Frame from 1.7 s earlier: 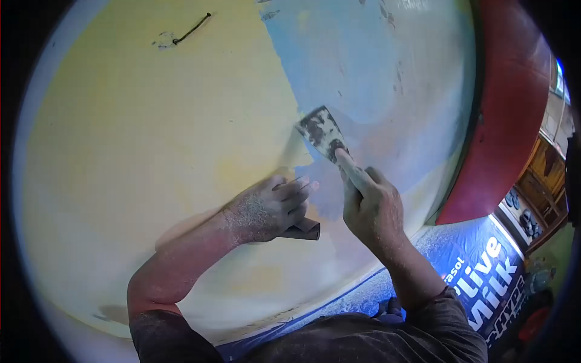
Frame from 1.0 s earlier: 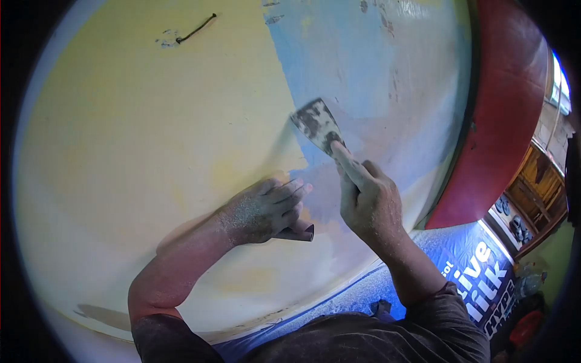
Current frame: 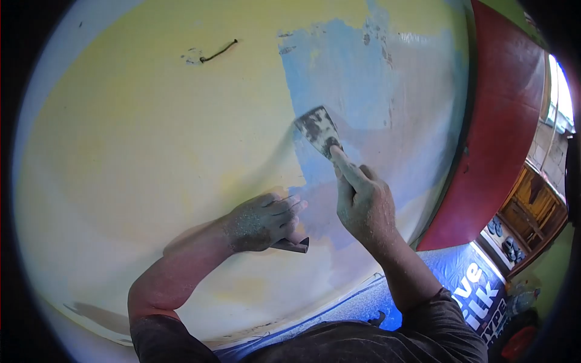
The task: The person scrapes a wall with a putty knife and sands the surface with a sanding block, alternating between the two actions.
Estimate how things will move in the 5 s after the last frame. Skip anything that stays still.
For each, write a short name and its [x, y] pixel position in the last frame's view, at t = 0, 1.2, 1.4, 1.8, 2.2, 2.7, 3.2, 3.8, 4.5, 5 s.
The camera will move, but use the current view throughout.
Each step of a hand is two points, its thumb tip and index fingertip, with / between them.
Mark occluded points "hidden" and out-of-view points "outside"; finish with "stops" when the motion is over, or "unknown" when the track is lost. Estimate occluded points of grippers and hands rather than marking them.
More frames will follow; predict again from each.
metal putty knife: [324, 138] [325, 143] [317, 121] [320, 134] [324, 143] [314, 120] [312, 139] [323, 138] [323, 132] [313, 106]
rolled sheet of sandpaper: [292, 245] [294, 244] [294, 244] [294, 244] [295, 244] [295, 244] [295, 245] [294, 187] [295, 182] [295, 182]
left hand: [288, 238]/[288, 220] [286, 231]/[289, 220] [287, 231]/[289, 221] [284, 231]/[288, 222] [281, 231]/[288, 220] [284, 230]/[289, 221] [284, 231]/[289, 219] [286, 175]/[280, 158] [293, 178]/[280, 152] [291, 173]/[279, 153]
right hand: [343, 176]/[336, 149] [342, 179]/[335, 151] [338, 165]/[331, 136] [341, 173]/[334, 146] [343, 175]/[337, 153] [336, 158]/[329, 135] [330, 173]/[325, 150] [344, 175]/[334, 148] [341, 167]/[332, 138] [334, 146]/[327, 113]

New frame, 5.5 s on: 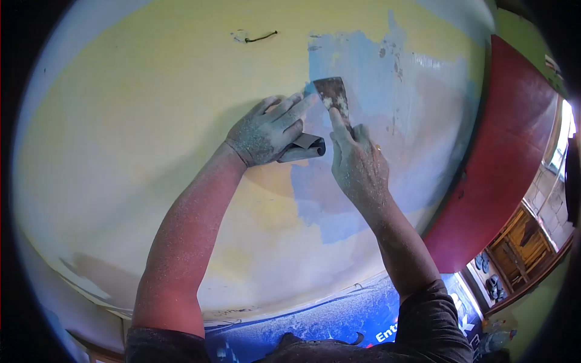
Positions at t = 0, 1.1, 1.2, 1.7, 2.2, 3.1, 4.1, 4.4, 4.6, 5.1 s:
metal putty knife: [336, 103] [330, 108] [328, 103] [329, 108] [327, 94] [330, 96] [327, 88] [329, 90] [332, 94] [328, 84]
right hand: [341, 142]/[337, 112] [336, 146]/[330, 113] [334, 144]/[329, 113] [336, 148]/[330, 114] [334, 141]/[329, 106] [337, 137]/[330, 103] [335, 132]/[330, 98] [337, 131]/[332, 100] [340, 136]/[335, 103] [339, 129]/[333, 96]

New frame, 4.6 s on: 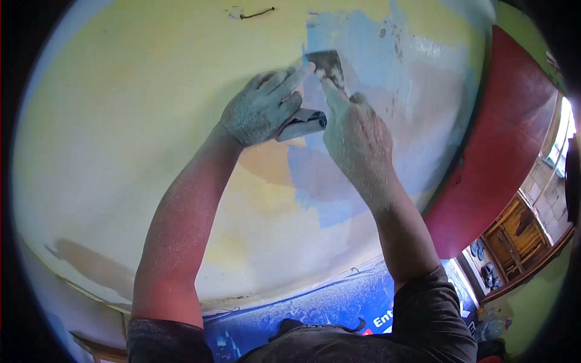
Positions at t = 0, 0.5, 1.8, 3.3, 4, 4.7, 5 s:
metal putty knife: [330, 73] [327, 62] [328, 51] stops
right hand: [339, 116]/[334, 81] [338, 108]/[331, 74] [338, 98]/[333, 61] [328, 94]/[328, 64] [331, 96]/[329, 63] stops

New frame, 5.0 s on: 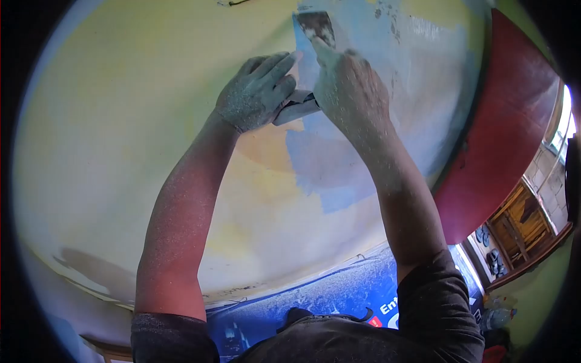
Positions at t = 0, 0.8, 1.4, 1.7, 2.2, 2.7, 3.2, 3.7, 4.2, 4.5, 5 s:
metal putty knife: [320, 31] [322, 26] [318, 19] [315, 21] [318, 22] [319, 15] [317, 11] [326, 15] [331, 10] [333, 7] [337, 7]
right hand: [329, 78]/[323, 46] [332, 72]/[326, 41] [322, 65]/[323, 44] [321, 66]/[322, 42] [321, 62]/[324, 42] [324, 60]/[326, 43] [330, 56]/[319, 40] [339, 54]/[328, 38] [338, 44]/[330, 27] [334, 49]/[332, 42] [335, 45]/[330, 37]

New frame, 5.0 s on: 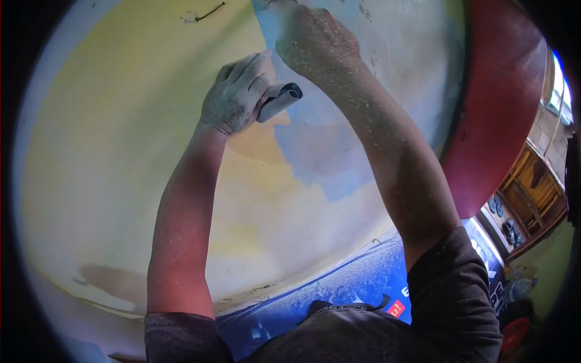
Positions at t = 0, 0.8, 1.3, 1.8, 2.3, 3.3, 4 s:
metal putty knife: [290, 3] [295, 2] outside [310, 14] [350, 2] [357, 6] [350, 3]
right hand: [295, 39]/[291, 33] [302, 41]/[299, 33] [305, 34]/[299, 23] [320, 41]/[312, 28] [355, 24]/[348, 16] [365, 25]/[359, 14] [353, 26]/[349, 19]

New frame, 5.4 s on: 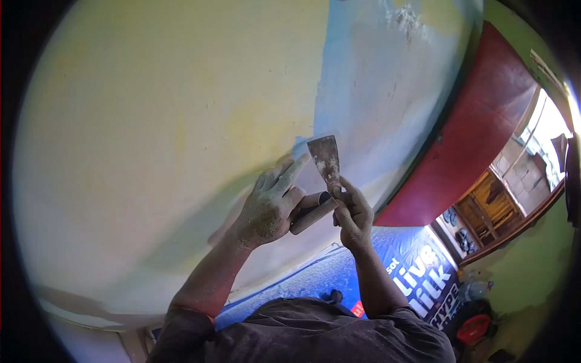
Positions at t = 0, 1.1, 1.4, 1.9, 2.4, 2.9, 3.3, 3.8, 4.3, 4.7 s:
metal putty knife: [329, 169] [327, 161] [326, 161] [324, 157] [326, 161] [323, 159] [322, 161] [320, 161] [316, 162] [315, 160]
rolled sheet of sandpaper: [311, 211] [328, 202] [328, 201] [326, 198] [320, 203] [320, 200] [319, 201] [316, 202] stops
left hand: [300, 204]/[296, 197] [311, 199]/[306, 193] [310, 200]/[306, 195] [306, 196]/[303, 195] [299, 201]/[302, 199] [297, 201]/[301, 198] [307, 202]/[300, 199] [314, 206]/[300, 196] [309, 205]/[295, 196] [303, 202]/[298, 189]
right hand: [338, 202]/[340, 177] [338, 192]/[336, 165] [343, 189]/[338, 166] [339, 190]/[335, 165] [341, 188]/[338, 164] [341, 191]/[335, 166] [337, 195]/[334, 168] [335, 191]/[333, 163] stops

